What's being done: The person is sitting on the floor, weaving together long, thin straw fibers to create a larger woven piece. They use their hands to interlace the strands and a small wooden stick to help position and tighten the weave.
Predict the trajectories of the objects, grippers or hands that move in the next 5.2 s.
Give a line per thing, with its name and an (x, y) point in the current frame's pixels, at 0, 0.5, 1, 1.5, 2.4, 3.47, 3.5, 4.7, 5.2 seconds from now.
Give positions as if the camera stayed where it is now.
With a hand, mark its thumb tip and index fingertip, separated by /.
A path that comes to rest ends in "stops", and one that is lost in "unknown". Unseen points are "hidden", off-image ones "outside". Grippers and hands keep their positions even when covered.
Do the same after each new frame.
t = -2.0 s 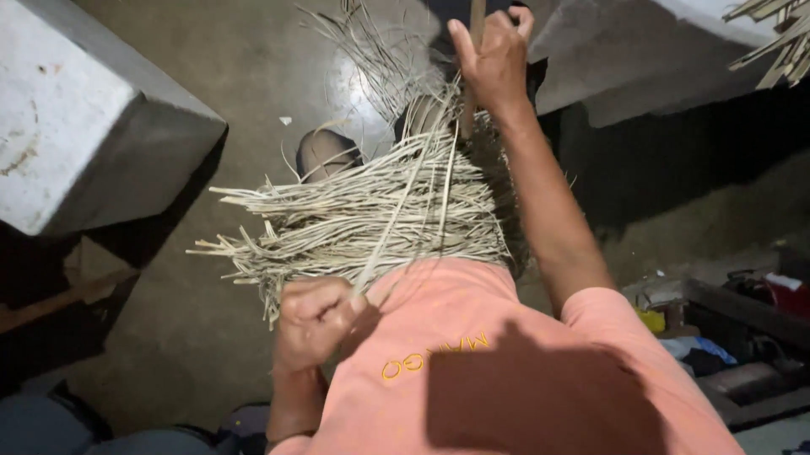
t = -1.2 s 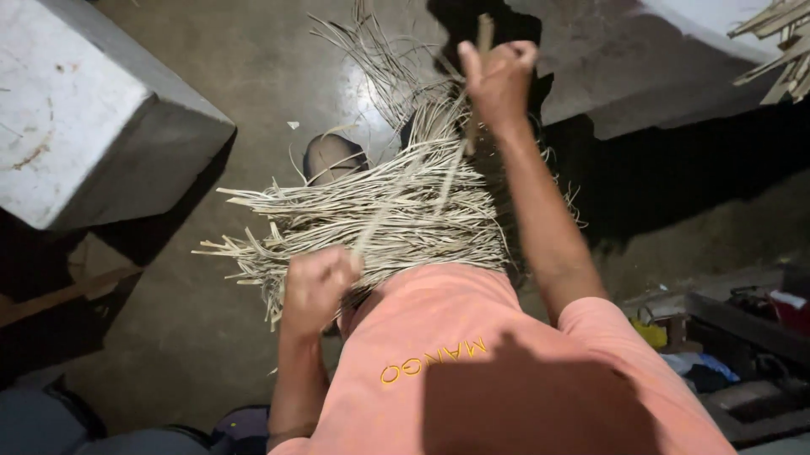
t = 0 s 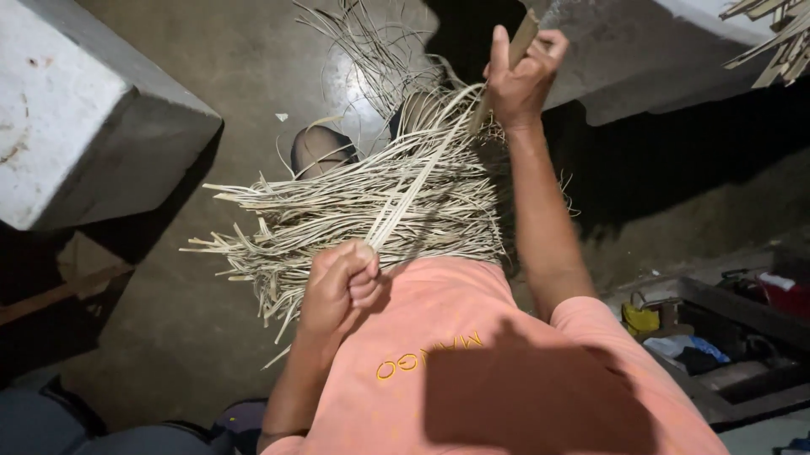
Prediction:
flat wooden stick: (504, 71) (401, 188) (524, 64) (393, 171) (429, 153) (489, 110) (492, 108) (426, 192) (551, 99)
small bunch of straw strands: (408, 196) (398, 175) (355, 176) (397, 161) (400, 154) (416, 205) (408, 201) (423, 179) (432, 187)
left hand: (363, 255)/(366, 270) (370, 205)/(372, 219) (320, 219)/(320, 241) (367, 196)/(367, 210) (370, 193)/(360, 212) (368, 290)/(357, 303) (357, 269)/(352, 285) (402, 203)/(408, 217) (349, 254)/(353, 273)
right hand: (499, 34)/(491, 72) (369, 173)/(380, 196) (512, 27)/(522, 41) (363, 150)/(383, 176) (406, 124)/(395, 142) (480, 72)/(478, 107) (482, 72)/(478, 96) (410, 170)/(402, 195) (546, 60)/(527, 86)

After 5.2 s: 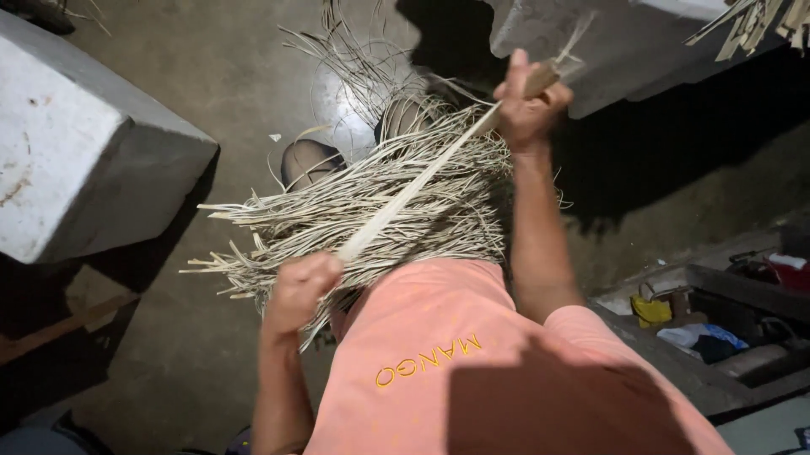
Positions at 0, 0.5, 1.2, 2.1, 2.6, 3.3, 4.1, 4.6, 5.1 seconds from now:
flat wooden stick: (521, 95) (471, 136) (390, 178) (425, 147) (477, 104) (410, 178) (509, 118) (418, 161) (408, 172)
small bunch of straw strands: (411, 190) (375, 152) (391, 184) (346, 180) (351, 174) (394, 186) (367, 157) (387, 175) (376, 171)
left hand: (335, 262)/(341, 280) (345, 188)/(340, 204) (385, 216)/(374, 239) (298, 240)/(292, 230) (318, 212)/(327, 224) (379, 206)/(387, 220) (339, 191)/(334, 204) (379, 200)/(367, 219) (372, 195)/(361, 217)
right hand: (511, 58)/(497, 85) (443, 125)/(417, 114) (363, 158)/(390, 178) (402, 111)/(424, 144) (461, 94)/(448, 67) (373, 174)/(379, 197) (505, 96)/(495, 61) (394, 135)/(381, 146) (384, 149)/(366, 148)

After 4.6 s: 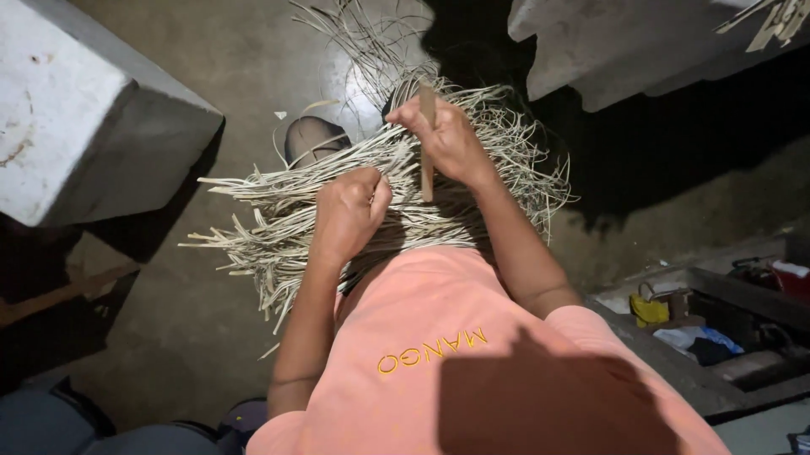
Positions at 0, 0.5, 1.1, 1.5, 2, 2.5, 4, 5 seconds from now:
flat wooden stick: (428, 142) (418, 152) (403, 145) (451, 81) (398, 147) (410, 140) (508, 87) (436, 151)
small bunch of straw strands: (395, 154) (385, 150) (400, 157) (361, 178) (369, 151) (375, 144) (366, 172) (379, 169)
left hand: (386, 180)/(372, 199) (379, 174)/(366, 197) (395, 167)/(383, 185) (310, 244)/(305, 261) (377, 185)/(357, 155) (378, 163)/(381, 179) (363, 207)/(366, 219) (372, 206)/(366, 223)
right hand: (405, 113)/(391, 124) (394, 126)/(375, 125) (376, 121)/(401, 152) (432, 51)/(440, 87) (366, 116)/(398, 142) (380, 110)/(387, 122) (487, 47)/(498, 82) (411, 118)/(416, 113)

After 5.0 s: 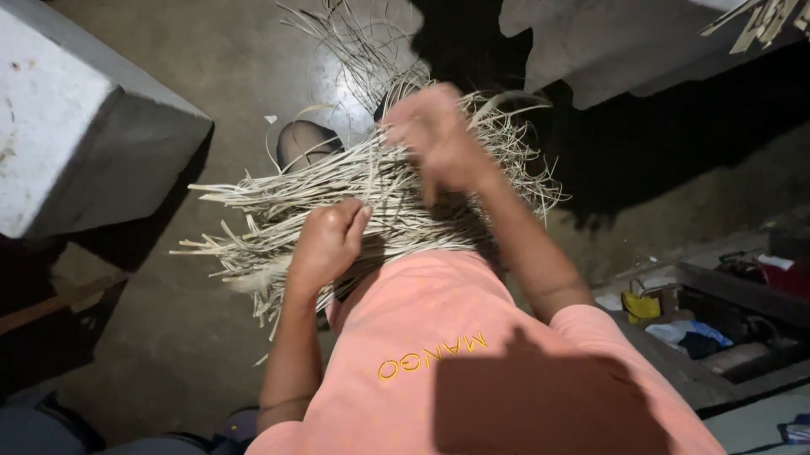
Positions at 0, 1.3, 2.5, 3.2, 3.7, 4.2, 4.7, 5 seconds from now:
flat wooden stick: (428, 158) (373, 182) (447, 115) (407, 161) (481, 143) (384, 158) (489, 80) (369, 191)
small bunch of straw strands: (372, 177) (375, 201) (390, 196) (375, 192) (354, 174) (363, 188) (359, 191) (351, 205)
left hand: (366, 214)/(360, 231) (378, 217)/(373, 221) (369, 234)/(381, 245) (366, 209)/(375, 214) (342, 198)/(355, 203) (359, 201)/(371, 211) (346, 232)/(344, 247) (353, 221)/(349, 218)
right hand: (403, 126)/(407, 121) (349, 173)/(372, 188) (429, 89)/(440, 118) (386, 126)/(401, 160) (471, 106)/(442, 125) (354, 132)/(367, 156) (478, 45)/(461, 67) (334, 179)/(335, 187)

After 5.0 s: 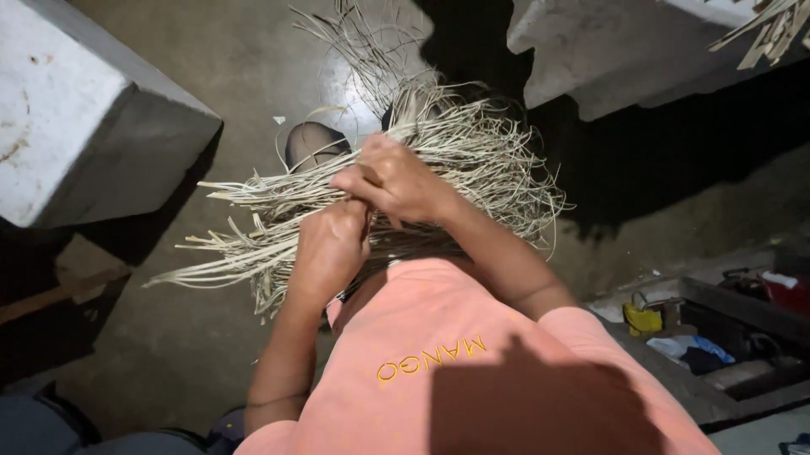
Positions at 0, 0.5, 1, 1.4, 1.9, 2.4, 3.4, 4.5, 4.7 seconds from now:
flat wooden stick: (380, 192) (473, 82) (374, 187) (480, 91) (424, 171) (418, 171) (431, 148) (373, 160) (455, 97)
small bunch of straw strands: (361, 205) (368, 206) (358, 212) (385, 198) (377, 181) (380, 184) (293, 213) (356, 191) (377, 187)
left hand: (362, 221)/(358, 218) (336, 242)/(341, 250) (346, 205)/(354, 210) (350, 240)/(357, 257) (368, 193)/(363, 207) (377, 197)/(373, 207) (278, 224)/(272, 230) (350, 193)/(359, 203) (354, 225)/(364, 239)
right hand: (345, 179)/(345, 186) (452, 41)/(465, 60) (339, 171)/(360, 191) (455, 60)/(466, 92) (411, 124)/(397, 153) (391, 137)/(377, 145) (410, 92)/(431, 132) (346, 140)/(365, 167) (436, 72)/(435, 102)

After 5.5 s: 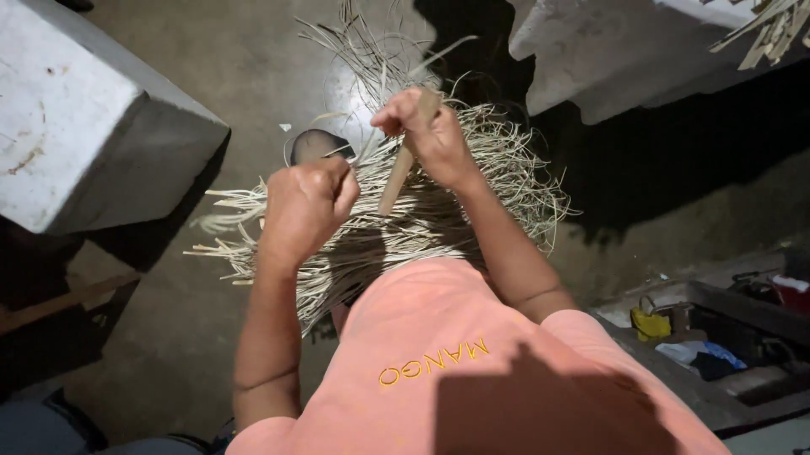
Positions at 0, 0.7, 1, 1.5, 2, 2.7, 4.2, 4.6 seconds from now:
flat wooden stick: (408, 152) (383, 139) (412, 139) (406, 154) (399, 173) (483, 94) (371, 194) (391, 135)
small bunch of straw strands: (358, 159) (334, 189) (294, 205) (377, 164) (367, 158) (353, 200) (355, 194) (372, 187)
left hand: (353, 175)/(332, 194) (320, 217)/(310, 239) (262, 248)/(250, 231) (378, 173)/(379, 189) (367, 170)/(366, 184) (331, 223)/(338, 218) (358, 201)/(349, 215) (364, 217)/(356, 231)
right hand: (402, 106)/(377, 121) (349, 96)/(371, 122) (383, 91)/(402, 115) (374, 122)/(393, 138) (368, 127)/(385, 151) (473, 36)/(486, 73) (328, 170)/(357, 179) (353, 90)/(377, 118)

